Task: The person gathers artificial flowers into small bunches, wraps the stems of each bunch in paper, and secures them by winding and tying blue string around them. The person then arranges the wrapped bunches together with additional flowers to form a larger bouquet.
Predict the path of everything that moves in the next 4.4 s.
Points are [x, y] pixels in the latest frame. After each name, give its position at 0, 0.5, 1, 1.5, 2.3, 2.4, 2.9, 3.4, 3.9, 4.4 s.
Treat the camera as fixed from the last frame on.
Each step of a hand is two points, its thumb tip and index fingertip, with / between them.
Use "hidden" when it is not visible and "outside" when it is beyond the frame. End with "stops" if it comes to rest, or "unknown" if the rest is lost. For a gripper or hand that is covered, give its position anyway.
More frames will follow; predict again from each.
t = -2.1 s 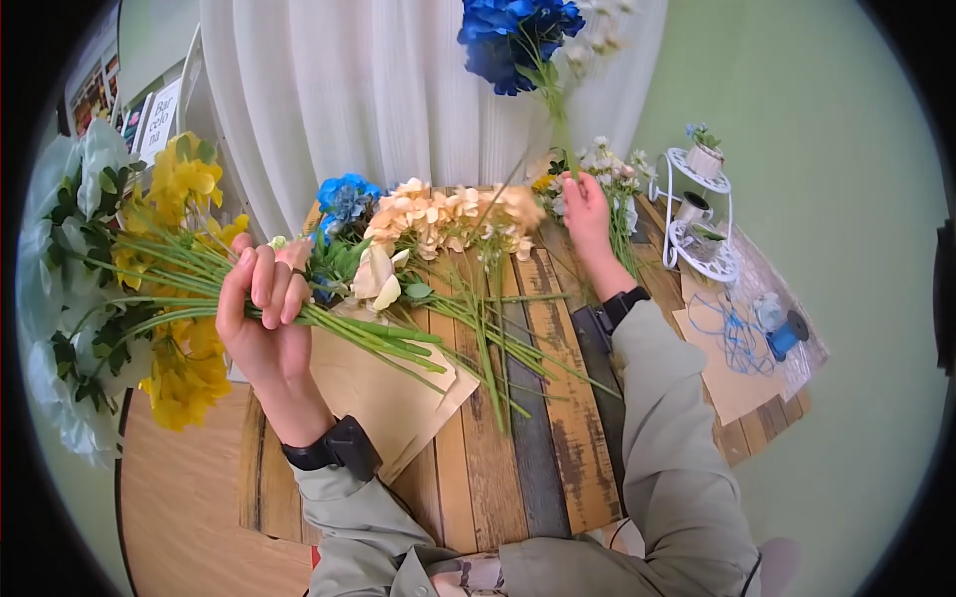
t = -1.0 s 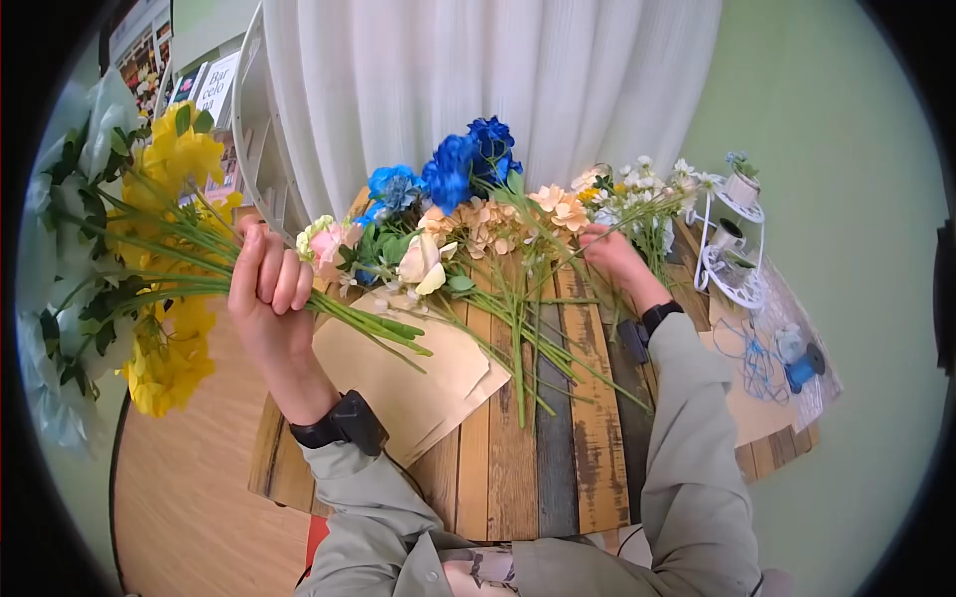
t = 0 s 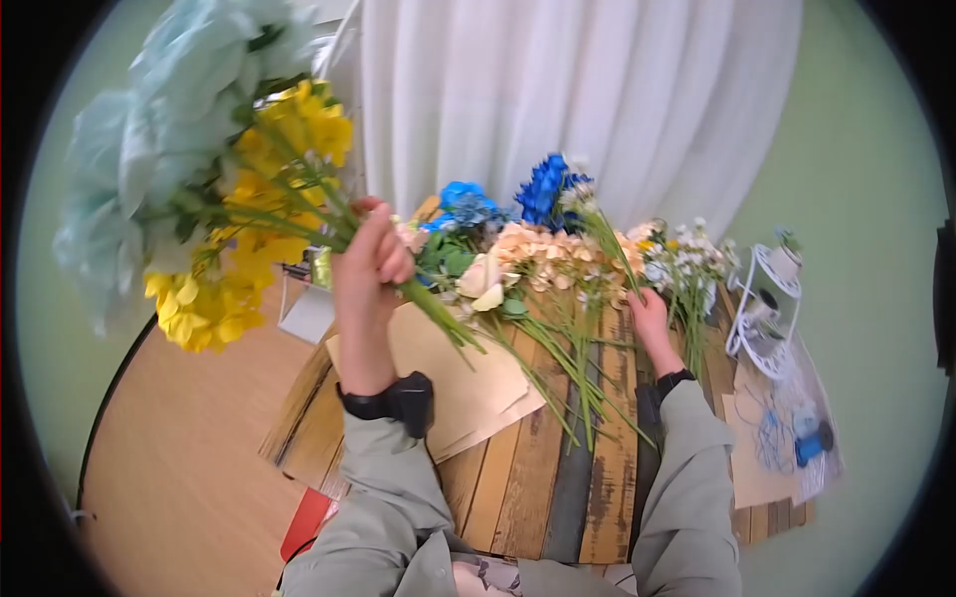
bouquet of pale blue roses and yellow flowers: [217, 179] [249, 186] [290, 182] [306, 183] [349, 185] [345, 175] [378, 140] [388, 140] [325, 154] [336, 155]
white daisy sprig: [586, 201] [648, 250] [669, 284] [669, 284] [669, 284] [669, 284] [669, 284] [669, 284] [669, 284] hidden
peach rose stem with leaves: hidden hidden [656, 229] [681, 130] [657, 206] stops
peach hydrangea stem: [545, 254] [545, 254] [545, 254] [545, 254] [545, 254] [545, 254] [545, 254] [545, 254] [545, 254] [577, 200]
white daisy sprig: [687, 257] [687, 257] [722, 238] [738, 189] [665, 261] stops
left hand: [381, 207]/[381, 201] [385, 209]/[389, 204] [390, 207]/[391, 199] [421, 211]/[422, 202] [545, 242]/[525, 253] [550, 254]/[530, 260] [475, 219]/[478, 246] [483, 223]/[470, 265] [434, 216]/[418, 260] [445, 219]/[429, 262]
right hand: [630, 294]/[633, 292] [641, 296]/[645, 301] [712, 323]/[724, 311] [731, 309]/[730, 302] [532, 330]/[541, 307] [525, 340]/[525, 339] [508, 361]/[498, 355] [501, 363]/[500, 358] [583, 353]/[592, 353] [607, 313]/[606, 316]

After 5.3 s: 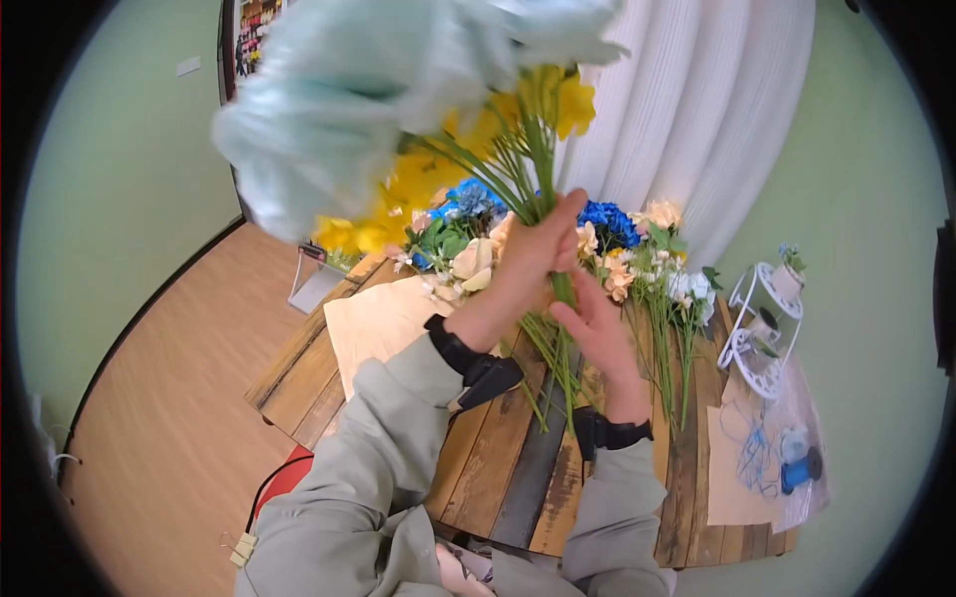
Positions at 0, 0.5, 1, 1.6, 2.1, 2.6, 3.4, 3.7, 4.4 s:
bouquet of pale blue roses and yellow flowers: [433, 127] [564, 196] [510, 136] [529, 85] [506, 124] [420, 90] [383, 218] [330, 163] [279, 131]
small pale blue flower bunch: [690, 291] [690, 291] [690, 291] [690, 291] [690, 291] [690, 291] [690, 291] [690, 291] [703, 277]
left hand: [578, 196]/[563, 221] [513, 219]/[510, 217] [518, 178]/[505, 185] [568, 229]/[544, 243] [543, 225]/[571, 220] [475, 184]/[467, 209] [400, 245]/[405, 255] [392, 211]/[399, 218] [348, 183]/[348, 200]
right hand: [559, 301]/[564, 279] [616, 315]/[628, 286] [635, 299]/[635, 290] [511, 319]/[514, 305] [527, 304]/[539, 289] [553, 315]/[569, 295] [648, 299]/[652, 298] [676, 373]/[691, 376] [684, 348]/[692, 357]

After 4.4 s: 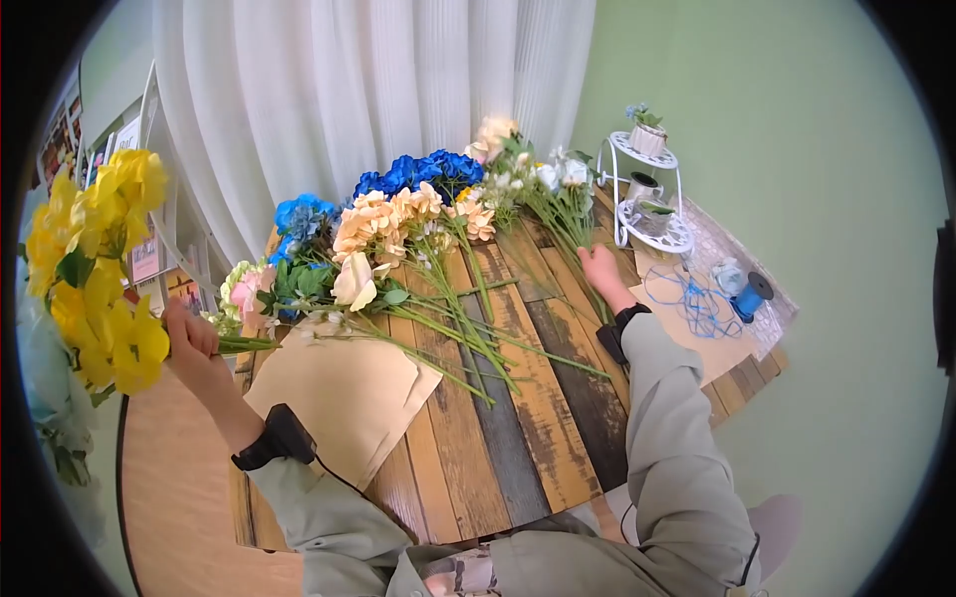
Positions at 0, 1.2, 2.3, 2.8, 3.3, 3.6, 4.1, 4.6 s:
bouquet of pale blue roses and yellow flowers: [90, 298] [116, 289] [116, 268] [145, 275] [135, 247] [120, 327] [108, 350] [109, 326]
peach rose stem with leaves: [494, 137] [480, 162] stops
white daisy sprig: [515, 179] [616, 112] [318, 9] [135, 123] [131, 115] hidden hidden hidden
small pale blue flower bunch: [562, 175] [566, 219] stops
left hand: [172, 301]/[182, 319] [174, 303]/[184, 319] [229, 272]/[262, 274] [284, 272]/[284, 281] [275, 267]/[284, 287] [189, 277]/[209, 298] [198, 280]/[204, 288] [242, 259]/[249, 243]
right hand: [577, 249]/[589, 253] [635, 216]/[630, 224] [391, 263]/[383, 239] [334, 331]/[324, 288] [344, 349]/[342, 326] [389, 298]/[362, 344] [391, 287]/[366, 311] [377, 294]/[366, 299]

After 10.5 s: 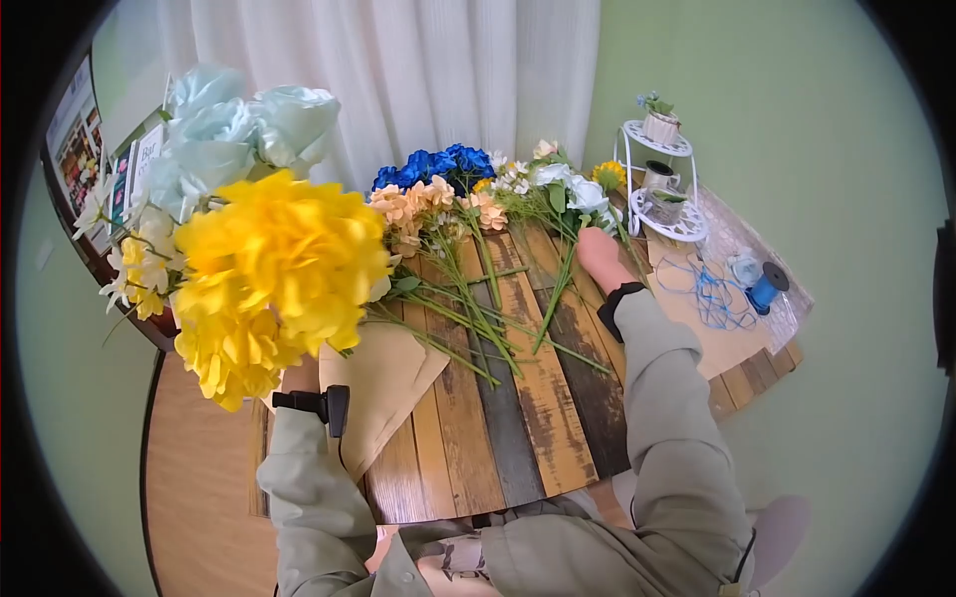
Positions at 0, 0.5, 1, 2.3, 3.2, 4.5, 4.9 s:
bouquet of pale blue roses and yellow flowers: [261, 239] [266, 237] hidden [212, 248] [343, 185] [304, 225] [208, 218]
white daisy sprig: [127, 246] [134, 241] hidden hidden [212, 194] [198, 310] [259, 285]
white daisy sprig: hidden [632, 46] [369, 65] [309, 125] [282, 47] [183, 167] [286, 151]
right hand: [579, 241]/[584, 244] [525, 197]/[519, 197] [357, 278]/[353, 275] [366, 346]/[373, 314] [370, 324]/[365, 307] [358, 326]/[360, 308] [396, 354]/[394, 342]

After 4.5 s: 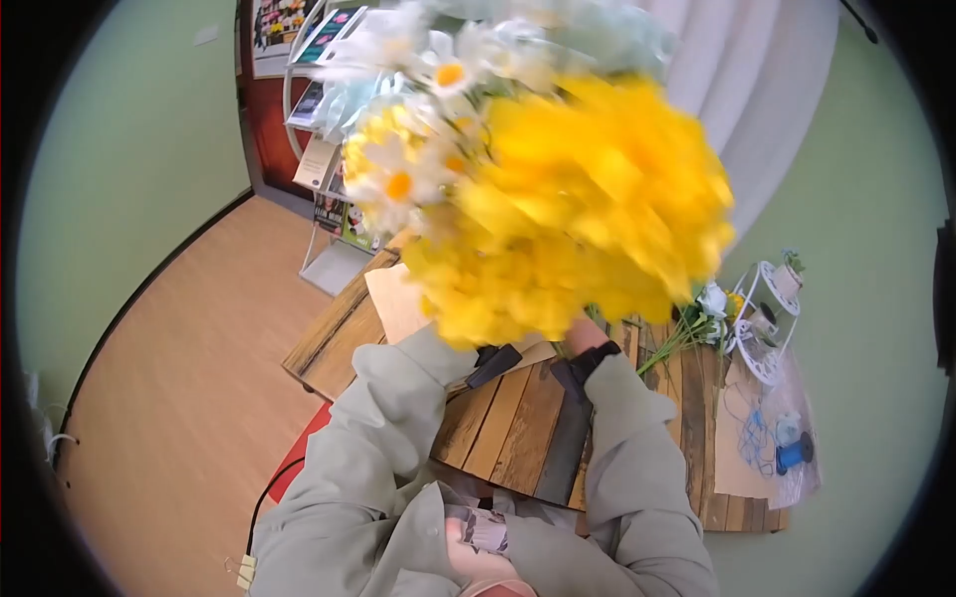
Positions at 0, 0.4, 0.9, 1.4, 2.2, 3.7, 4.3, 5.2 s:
bouquet of pale blue roses and yellow flowers: [538, 179] [474, 113] [392, 104] [413, 116] [393, 169] [386, 287] [388, 288] [369, 354]
white daisy sprig: [396, 172] [478, 193] [360, 118] [393, 113] hidden hidden hidden [334, 334]
white daisy sprig: [471, 60] [572, 119] [450, 36] [470, 42] [459, 132] [408, 230] [410, 229] [357, 248]
brown kraft paper sheet: [411, 306] [411, 306] [411, 306] [411, 306] [411, 306] [411, 306] [480, 356] [514, 378]
left hand: [539, 212]/[528, 234] [455, 124]/[445, 148] [432, 122]/[423, 147] [446, 141]/[439, 166] [488, 223]/[478, 248] [444, 411]/[454, 396] [454, 405]/[455, 398] [468, 464]/[484, 438]
right hand: [520, 281]/[528, 269] [543, 320]/[545, 311] [554, 391]/[554, 382] [555, 399]/[555, 393] [507, 310]/[514, 310] [515, 374]/[531, 385] [518, 374]/[532, 387] [508, 434]/[527, 434]

